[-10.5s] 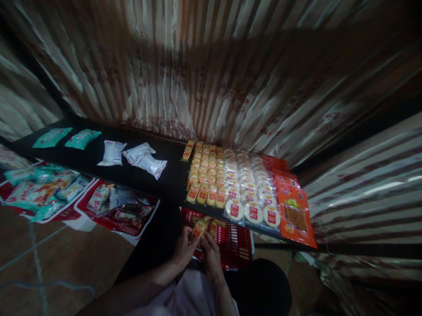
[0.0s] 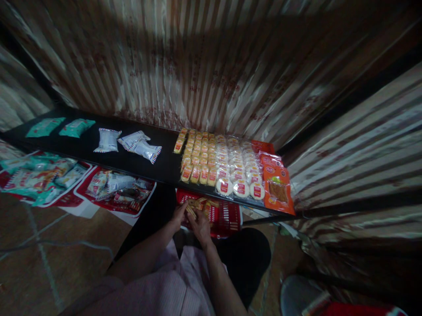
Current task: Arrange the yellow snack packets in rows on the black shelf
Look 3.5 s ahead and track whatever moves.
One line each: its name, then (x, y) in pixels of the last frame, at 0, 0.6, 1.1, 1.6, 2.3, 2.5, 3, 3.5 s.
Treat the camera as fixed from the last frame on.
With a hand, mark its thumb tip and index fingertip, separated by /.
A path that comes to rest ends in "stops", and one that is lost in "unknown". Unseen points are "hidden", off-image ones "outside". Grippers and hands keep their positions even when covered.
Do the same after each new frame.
yellow snack packet with red label: (191, 211) (193, 209) (192, 208) (188, 197) (172, 173) (172, 168) (174, 160) (175, 155)
left hand: (189, 200)/(190, 209) (188, 203)/(190, 210) (190, 205)/(190, 207) (185, 198)/(185, 197) (168, 175)/(168, 175) (168, 170)/(169, 170) (171, 164)/(172, 163) (172, 159)/(174, 158)
right hand: (190, 213)/(190, 210) (195, 211)/(194, 206) (194, 210)/(193, 206) (190, 203)/(193, 196) (175, 184)/(176, 175) (175, 180)/(175, 172) (174, 171)/(174, 166) (173, 164)/(173, 160)

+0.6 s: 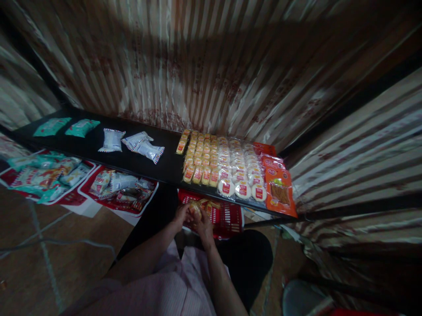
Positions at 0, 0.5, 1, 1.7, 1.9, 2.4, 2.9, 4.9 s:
yellow snack packet with red label: (194, 210) (194, 208) (190, 197) (175, 173) (174, 168) (177, 161) (178, 156) (181, 151)
left hand: (190, 204)/(192, 211) (192, 205)/(192, 207) (187, 198)/(188, 197) (171, 175)/(170, 175) (171, 170)/(172, 170) (174, 164)/(175, 163) (175, 159)/(177, 159) unknown
right hand: (197, 211)/(196, 207) (196, 210)/(195, 207) (192, 203)/(195, 196) (178, 184)/(179, 175) (178, 180)/(177, 172) (177, 171)/(177, 167) (176, 164)/(176, 160) (174, 164)/(175, 156)

